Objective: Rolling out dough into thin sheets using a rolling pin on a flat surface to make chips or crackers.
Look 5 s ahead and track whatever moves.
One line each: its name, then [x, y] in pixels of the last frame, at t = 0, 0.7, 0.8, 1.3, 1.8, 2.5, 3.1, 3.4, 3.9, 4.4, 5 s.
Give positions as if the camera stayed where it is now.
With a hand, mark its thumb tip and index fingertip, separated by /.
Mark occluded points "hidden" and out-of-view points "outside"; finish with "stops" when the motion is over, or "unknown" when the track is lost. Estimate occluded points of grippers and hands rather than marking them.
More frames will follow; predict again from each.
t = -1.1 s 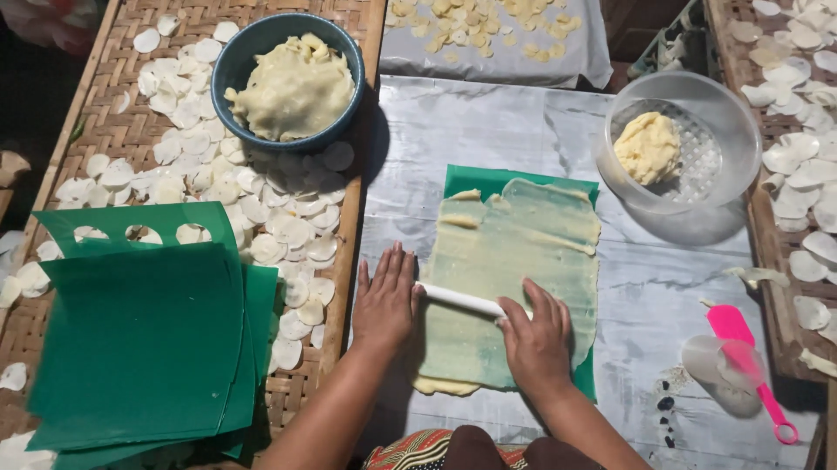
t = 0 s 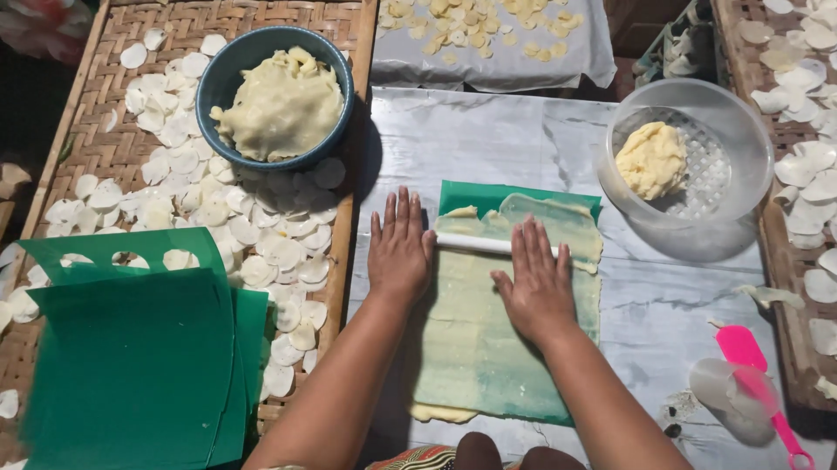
white rolling pin: [489, 244] [485, 210] [485, 206] [489, 199] [493, 172] [490, 272] [483, 232] [481, 237] [499, 215] [485, 207] [490, 199]
left hand: [432, 231]/[416, 198] [436, 166]/[419, 141] [437, 156]/[420, 132] [450, 174]/[437, 147] [449, 109]/[426, 88] [435, 243]/[424, 210] [427, 165]/[408, 137] [426, 200]/[413, 168] [423, 144]/[407, 114] [428, 173]/[415, 141] [425, 140]/[412, 112]
right hand: [492, 269]/[515, 228] [488, 191]/[516, 163] [488, 180]/[514, 152] [494, 190]/[517, 160] [505, 174]/[515, 164] [498, 285]/[506, 243] [490, 202]/[509, 169] [482, 232]/[501, 196] [485, 177]/[504, 147] [491, 200]/[504, 169] [486, 171]/[503, 143]

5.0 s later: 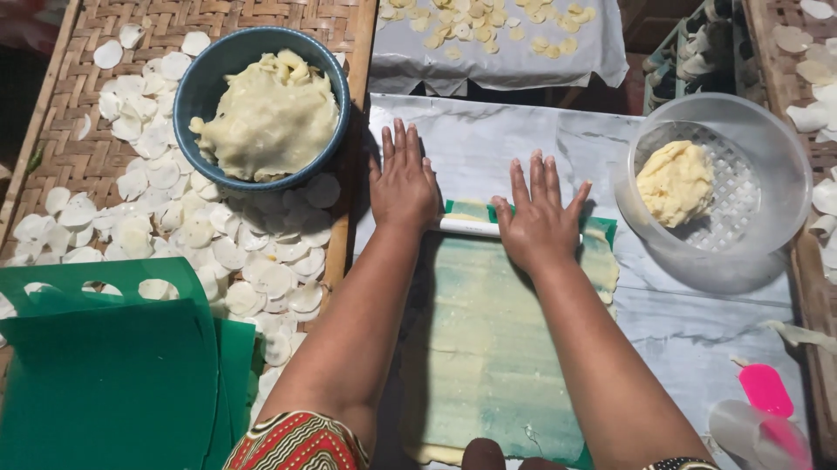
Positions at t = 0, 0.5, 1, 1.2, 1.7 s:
white rolling pin: [498, 230] [502, 222] [500, 232] [498, 248] [503, 259]
left hand: [426, 162]/[411, 129] [428, 143]/[411, 111] [425, 147]/[406, 117] [419, 178]/[399, 144] [427, 193]/[411, 155]
right hand: [494, 200]/[513, 166] [496, 182]/[519, 150] [499, 185]/[527, 150] [488, 222]/[516, 177] [501, 270]/[494, 249]

